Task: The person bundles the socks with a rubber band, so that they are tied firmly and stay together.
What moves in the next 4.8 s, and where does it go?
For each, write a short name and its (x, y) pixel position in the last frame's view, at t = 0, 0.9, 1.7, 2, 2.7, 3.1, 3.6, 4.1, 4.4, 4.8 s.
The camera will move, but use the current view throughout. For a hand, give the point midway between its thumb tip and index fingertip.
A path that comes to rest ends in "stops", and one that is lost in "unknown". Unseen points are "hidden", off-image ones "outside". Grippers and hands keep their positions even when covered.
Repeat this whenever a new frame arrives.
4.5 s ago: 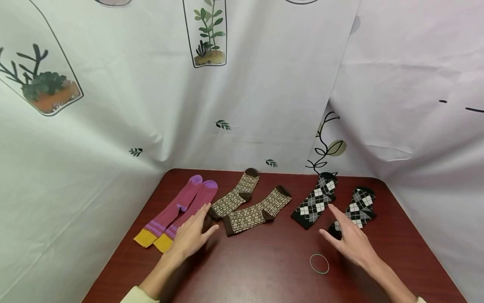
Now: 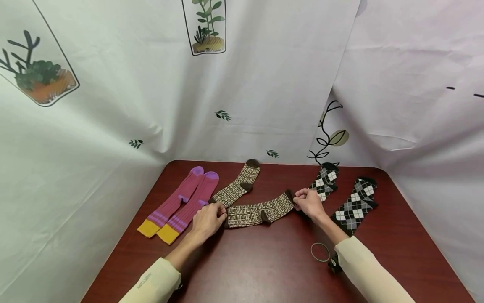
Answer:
brown patterned sock: (259, 213) (258, 223) (260, 230) (263, 231) (264, 231) (264, 231) (264, 231) (264, 231) (263, 233) (261, 234)
left hand: (221, 217) (215, 227) (221, 257) (228, 258) (237, 211) (255, 197) (275, 193) (276, 195) (271, 192) (263, 191)
right hand: (293, 200) (295, 213) (289, 205) (289, 207) (281, 226) (269, 248) (260, 255) (256, 259) (250, 263) (244, 275)

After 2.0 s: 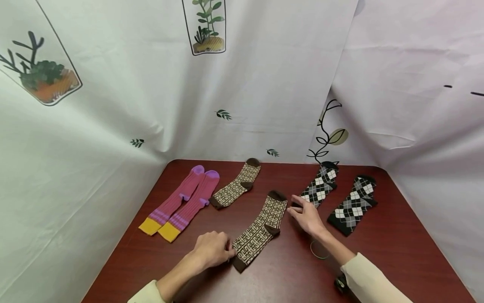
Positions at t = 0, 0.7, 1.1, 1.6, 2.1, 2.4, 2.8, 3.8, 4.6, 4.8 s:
left hand: (228, 255) (237, 209) (255, 195) (275, 191) (275, 193) (271, 190) (263, 190) (247, 188) (238, 191) (234, 192)
right hand: (289, 205) (280, 224) (269, 245) (260, 252) (256, 256) (250, 260) (244, 272) (274, 262) (281, 257) (288, 247)

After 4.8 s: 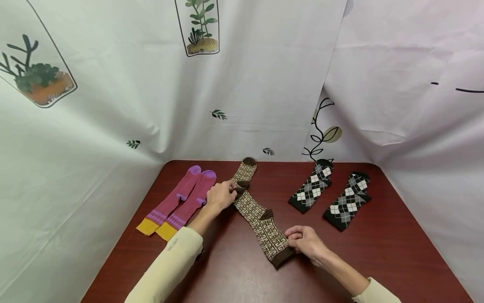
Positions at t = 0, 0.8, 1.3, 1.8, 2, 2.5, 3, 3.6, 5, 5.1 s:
left hand: (231, 191) (219, 209) (215, 228) (215, 229) (216, 224) (212, 227) (212, 232) (209, 225) (216, 198) (219, 200)
right hand: (284, 244) (299, 216) (299, 214) (298, 216) (300, 219) (299, 217) (300, 217) (300, 218) (266, 210) (263, 210)

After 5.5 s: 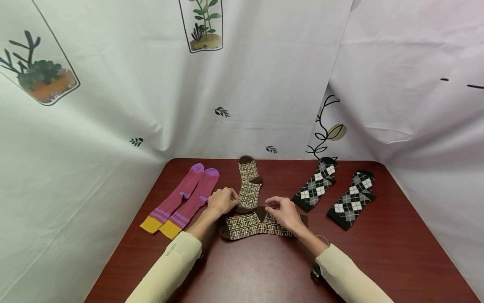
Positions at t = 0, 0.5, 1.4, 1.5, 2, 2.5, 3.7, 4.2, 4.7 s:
brown patterned sock: (250, 183) (257, 182) (259, 181) (260, 182) (268, 191) (274, 193) (278, 192) (276, 194) (272, 207)
left hand: (234, 202) (247, 201) (246, 196) (245, 195) (239, 187) (237, 178) (238, 182) (234, 186) (227, 205)
right hand: (263, 208) (263, 205) (273, 198) (276, 199) (293, 207) (304, 206) (312, 193) (315, 193) (314, 204)

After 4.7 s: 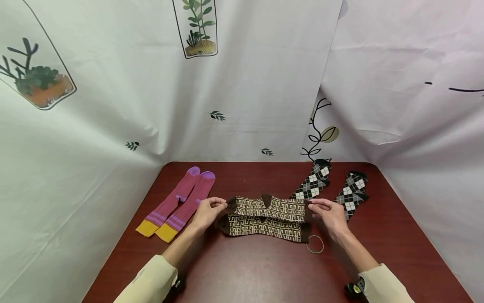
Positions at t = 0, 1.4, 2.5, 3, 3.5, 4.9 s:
brown patterned sock: (267, 208) (262, 223) (263, 221) (254, 217) (252, 216) (265, 220)
left hand: (222, 207) (214, 228) (219, 222) (209, 220) (206, 218) (247, 203)
right hand: (309, 204) (303, 222) (299, 226) (291, 219) (290, 211) (304, 210)

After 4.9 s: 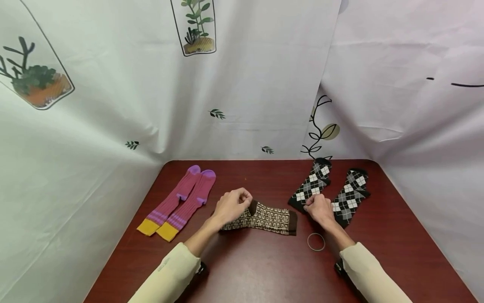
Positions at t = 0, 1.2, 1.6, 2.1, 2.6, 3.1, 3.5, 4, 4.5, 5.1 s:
black argyle sock: (312, 185) (311, 186) (311, 187) (305, 195) (303, 200) (304, 200) (306, 201) (307, 204) (309, 209) (308, 211)
left hand: (248, 202) (275, 201) (282, 200) (287, 196) (288, 192) (290, 189) (290, 183) (290, 175) (290, 178) (286, 177)
right hand: (305, 208) (309, 202) (305, 205) (307, 212) (312, 219) (317, 220) (319, 221) (321, 226) (324, 230) (326, 231)

